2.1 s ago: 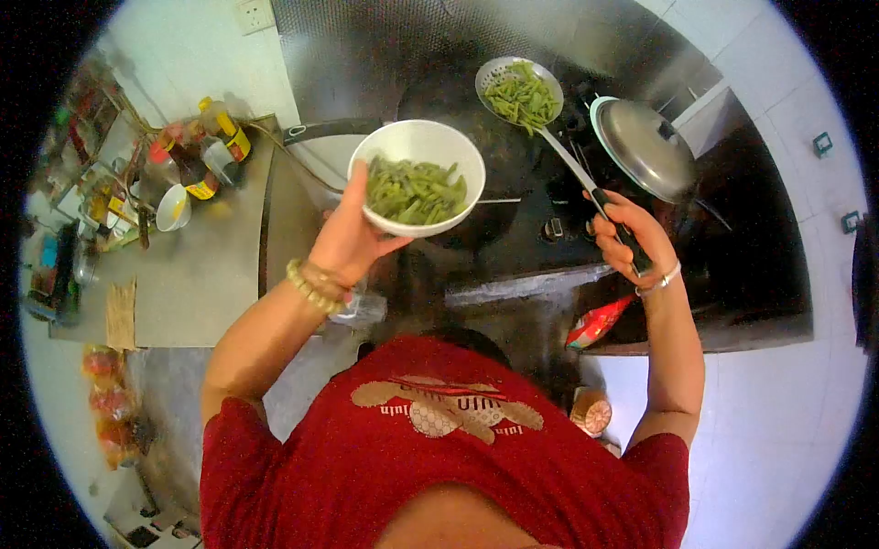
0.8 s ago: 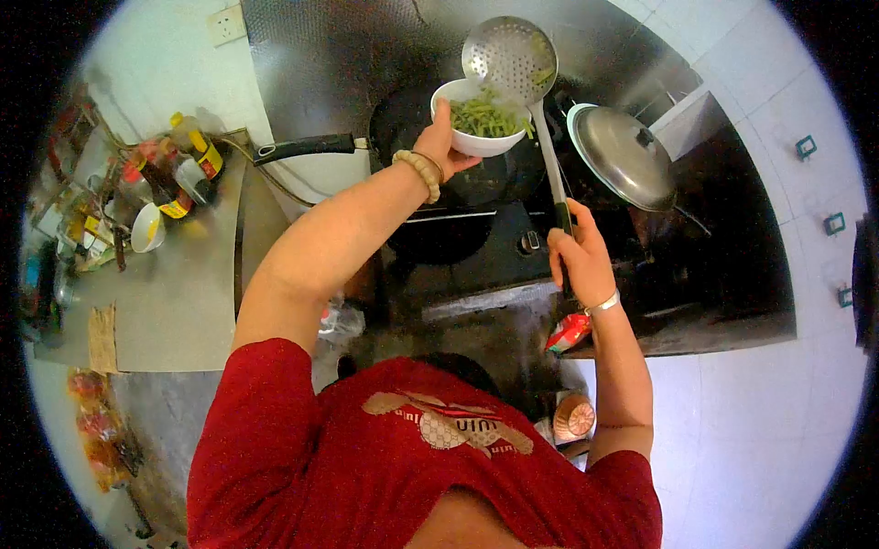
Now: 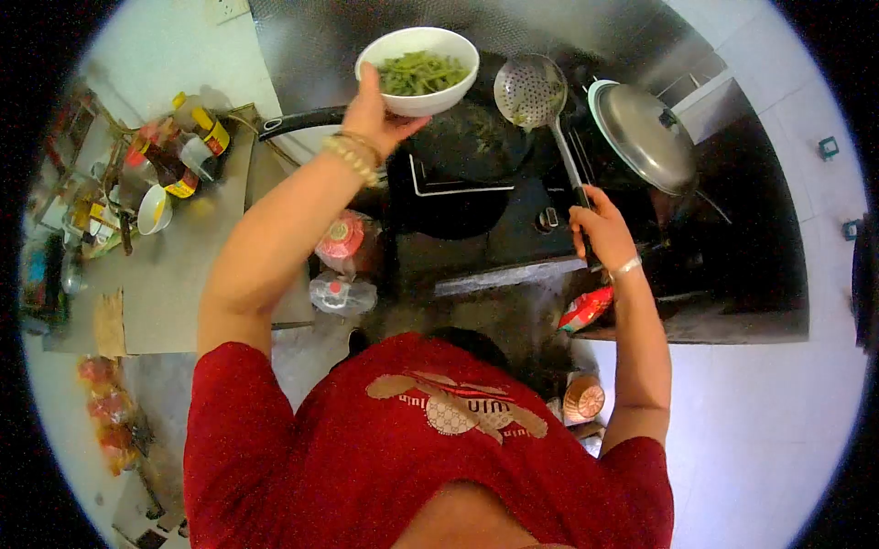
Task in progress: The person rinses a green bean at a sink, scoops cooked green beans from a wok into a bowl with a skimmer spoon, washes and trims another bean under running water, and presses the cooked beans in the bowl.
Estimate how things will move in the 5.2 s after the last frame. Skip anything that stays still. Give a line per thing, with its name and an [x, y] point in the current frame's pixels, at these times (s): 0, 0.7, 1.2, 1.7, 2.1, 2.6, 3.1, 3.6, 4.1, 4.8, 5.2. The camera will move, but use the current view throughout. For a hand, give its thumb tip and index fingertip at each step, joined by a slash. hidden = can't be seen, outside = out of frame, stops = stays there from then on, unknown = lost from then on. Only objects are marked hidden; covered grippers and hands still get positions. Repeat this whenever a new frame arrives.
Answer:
white bowl: [418, 71] [195, 250] [197, 296] stops
metal skimmer spoon with black handle: [554, 126] [465, 166] [503, 147] [518, 157] [449, 155] [531, 139] [480, 163] [480, 142] [543, 157] [452, 156] [481, 168]
scoop of cooked green beans: [483, 135] [432, 141] [480, 119] [494, 131] [419, 124] [509, 111] [453, 134] [460, 111] [516, 133] [439, 126] [466, 138]
left hand: [366, 64]/[396, 74] [164, 275]/[189, 258] [180, 319]/[199, 307] [179, 318]/[197, 305] [182, 321]/[198, 310] [180, 318]/[194, 308] [179, 318]/[191, 310] [178, 317]/[195, 313] [178, 319]/[193, 311] [177, 319]/[194, 308] [175, 316]/[193, 303]
right hand: [575, 208]/[575, 189] [537, 203]/[529, 206] [550, 199]/[543, 191] [570, 209]/[564, 194] [524, 201]/[511, 197] [570, 193]/[564, 185] [537, 205]/[530, 201] [535, 190]/[527, 184] [585, 209]/[581, 192] [513, 193]/[510, 199] [535, 200]/[525, 204]

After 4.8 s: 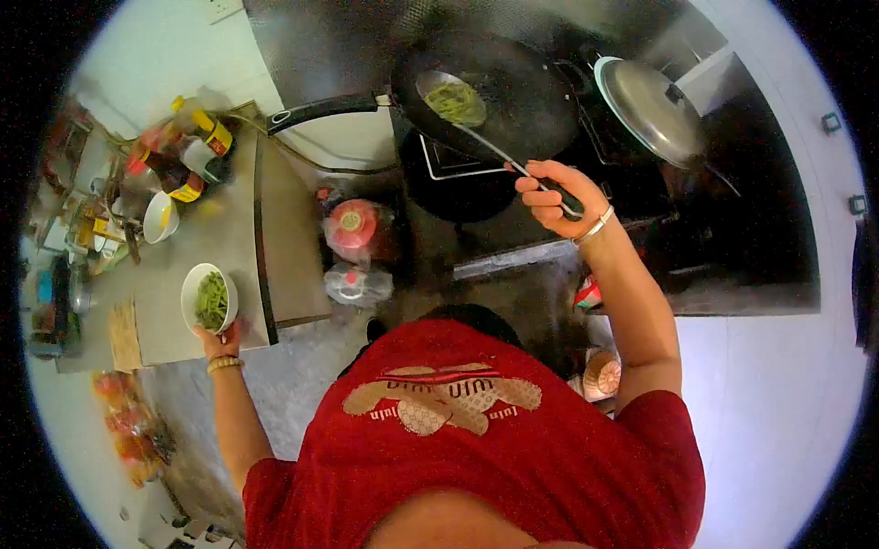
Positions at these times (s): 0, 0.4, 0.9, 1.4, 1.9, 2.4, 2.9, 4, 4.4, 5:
metal skimmer spoon with black handle: [470, 132] [500, 142] [531, 125] [472, 131] [539, 117] [510, 140] [494, 118] [472, 125] [517, 113] [537, 123]
scoop of cooked green beans: [453, 103] [482, 114] [514, 97] [456, 103] [522, 87] [489, 112] [473, 90] [449, 95] [496, 83] [512, 97]
left hand: [193, 322]/[210, 310] [190, 320]/[209, 305] [191, 322]/[208, 309] [190, 324]/[206, 308] [190, 324]/[208, 309] [190, 323]/[208, 311] [189, 322]/[208, 306] [191, 327]/[207, 312] [192, 325]/[209, 313] [145, 508]/[115, 462]
right hand: [534, 166]/[530, 172] [555, 171]/[547, 176] [565, 166]/[565, 166] [534, 173]/[525, 166] [578, 167]/[571, 158] [576, 183]/[570, 178] [555, 162]/[543, 155] [542, 174]/[525, 164] [571, 171]/[559, 161] [582, 175]/[578, 159]

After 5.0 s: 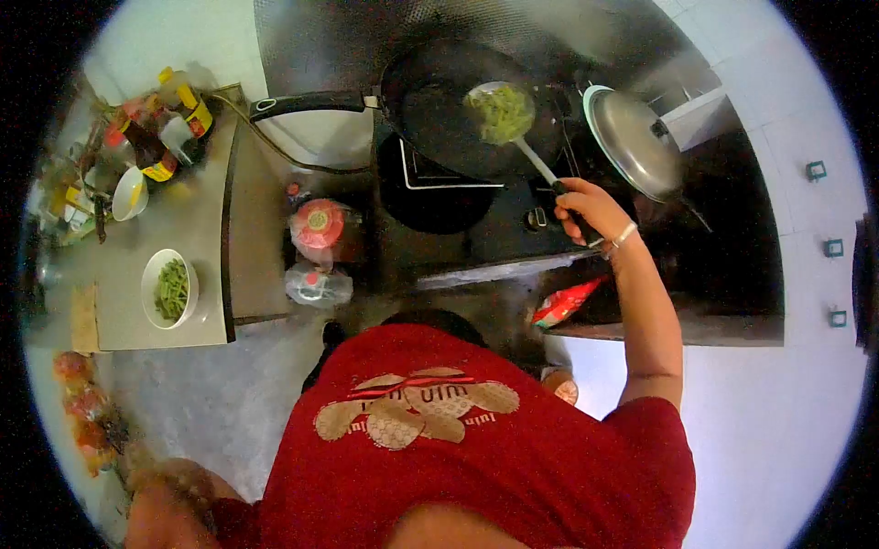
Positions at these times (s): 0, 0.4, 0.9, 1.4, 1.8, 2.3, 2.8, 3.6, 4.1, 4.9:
metal skimmer spoon with black handle: [522, 143] [465, 142] [467, 148] [509, 161] [514, 153] [478, 168] [515, 162] [464, 148] [504, 128] [481, 132]
scoop of cooked green beans: [501, 114] [445, 114] [449, 115] [502, 131] [501, 120] [471, 135] [510, 133] [456, 115] [497, 99] [471, 98]
right hand: [560, 199]/[557, 182] [528, 187]/[519, 180] [533, 188]/[524, 192] [553, 199]/[547, 207] [556, 202]/[551, 202] [527, 206]/[516, 212] [548, 191]/[543, 199] [516, 183]/[502, 189] [541, 165]/[537, 173] [529, 161]/[513, 164]

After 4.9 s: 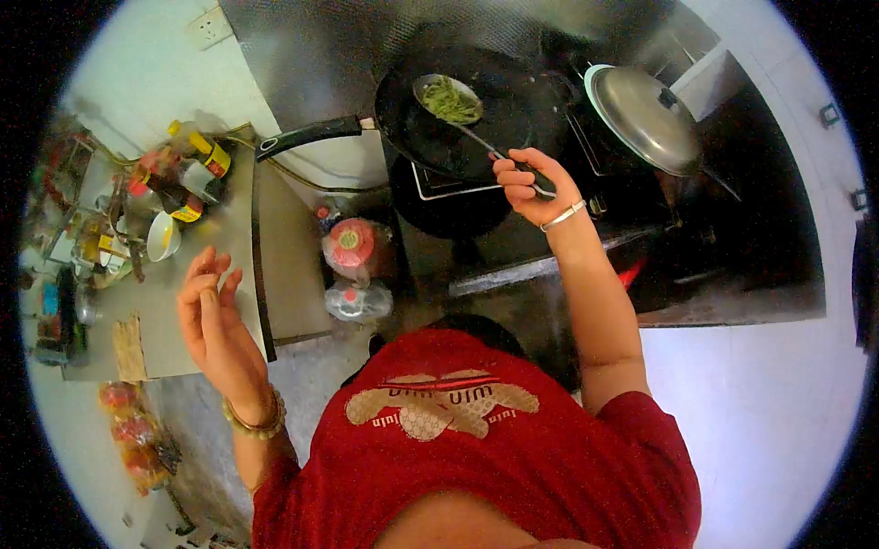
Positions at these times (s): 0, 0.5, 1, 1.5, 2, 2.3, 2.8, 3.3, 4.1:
metal skimmer spoon with black handle: [466, 130] [505, 137] [527, 119] [487, 121] [498, 121] [491, 131] [488, 141] [493, 172] [502, 147]
scoop of cooked green beans: [448, 100] [490, 108] [512, 87] [468, 96] [479, 78] [475, 93] [472, 105] [459, 142] [478, 115]
left hand: [208, 289]/[211, 276] [225, 266]/[233, 252] [235, 256]/[243, 243] [226, 274]/[235, 262] [238, 283]/[246, 273] [251, 293]/[260, 283] [261, 302]/[269, 292] [255, 384]/[269, 374] [259, 373]/[272, 372]
right hand: [519, 150]/[504, 156] [550, 178]/[548, 178] [571, 171]/[564, 165] [542, 143]/[538, 157] [549, 218]/[537, 192] [539, 214]/[528, 188] [542, 216]/[531, 198] [583, 211]/[562, 213] [571, 202]/[568, 200]

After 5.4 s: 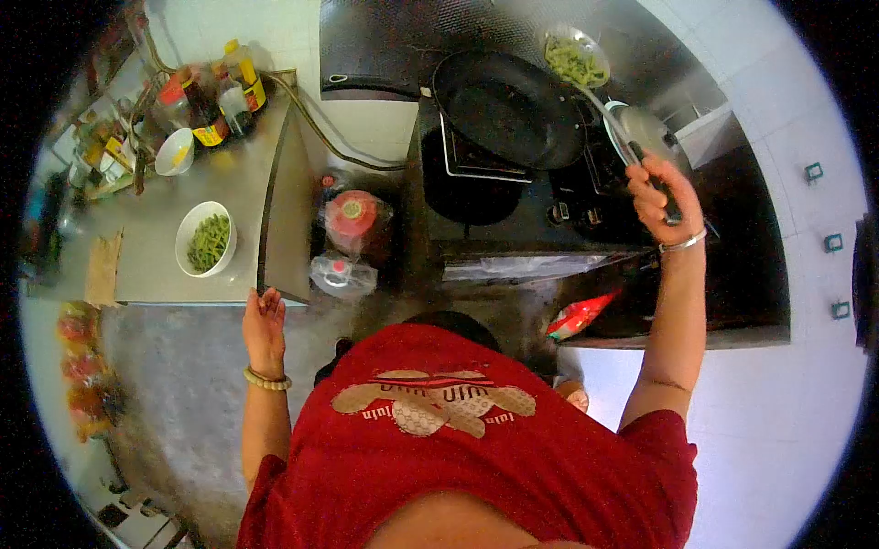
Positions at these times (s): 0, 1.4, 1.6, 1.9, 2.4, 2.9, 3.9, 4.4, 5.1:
metal skimmer spoon with black handle: [593, 99] [550, 148] [600, 96] [557, 142] [418, 103] [218, 250] [202, 234] [190, 235] [193, 226]
scoop of cooked green beans: [574, 62] [531, 118] [579, 52] [539, 115] [373, 59] [199, 226] [192, 231] [200, 242] [200, 242]
left hand: [251, 293]/[261, 298] [246, 290]/[256, 298] [240, 290]/[249, 305] [240, 290]/[250, 302] [213, 280]/[222, 274] [209, 276]/[209, 269] [185, 245]/[174, 239] [195, 228]/[189, 225] [176, 242]/[167, 231]
right hand: [647, 158]/[646, 170] [604, 193]/[600, 198] [653, 170]/[648, 178] [609, 185]/[609, 195] [537, 234]/[520, 186] [301, 310]/[284, 280] [280, 305]/[262, 271] [264, 303]/[246, 264] [270, 300]/[257, 263]

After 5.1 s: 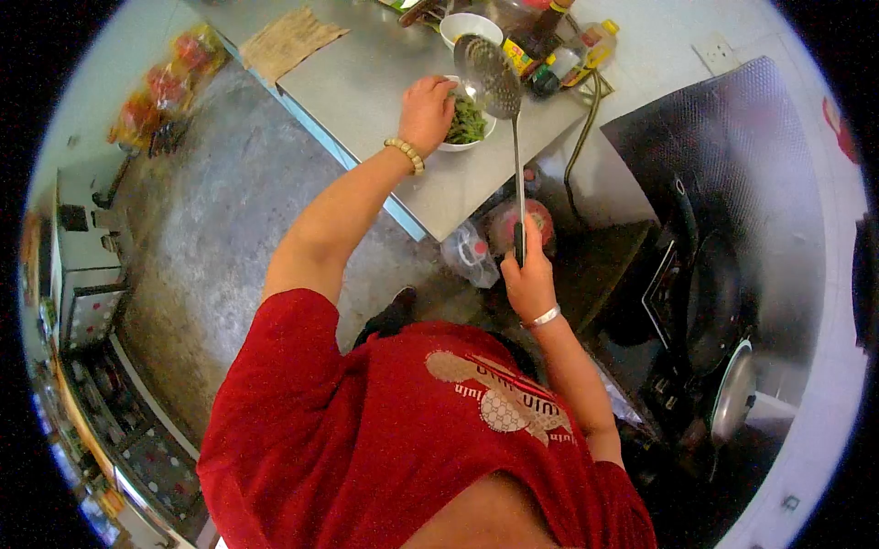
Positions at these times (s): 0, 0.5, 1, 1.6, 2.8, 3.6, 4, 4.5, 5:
metal skimmer spoon with black handle: [514, 124] [524, 120] [515, 127] [561, 155] [695, 350] hidden hidden hidden hidden
left hand: [454, 101]/[456, 85] [456, 113]/[460, 99] [453, 110]/[471, 93] [444, 109]/[457, 101] [489, 259]/[505, 259] [409, 295]/[410, 291] [404, 279]/[407, 275] [418, 283]/[422, 278] [404, 303]/[398, 299]
right hand: [508, 248]/[528, 213] [511, 246]/[530, 213] [505, 252]/[519, 216] [553, 271]/[556, 231] [709, 392]/[693, 366] [374, 359]/[388, 359] [367, 360]/[377, 358] [367, 352]/[376, 350] [366, 347]/[373, 345]

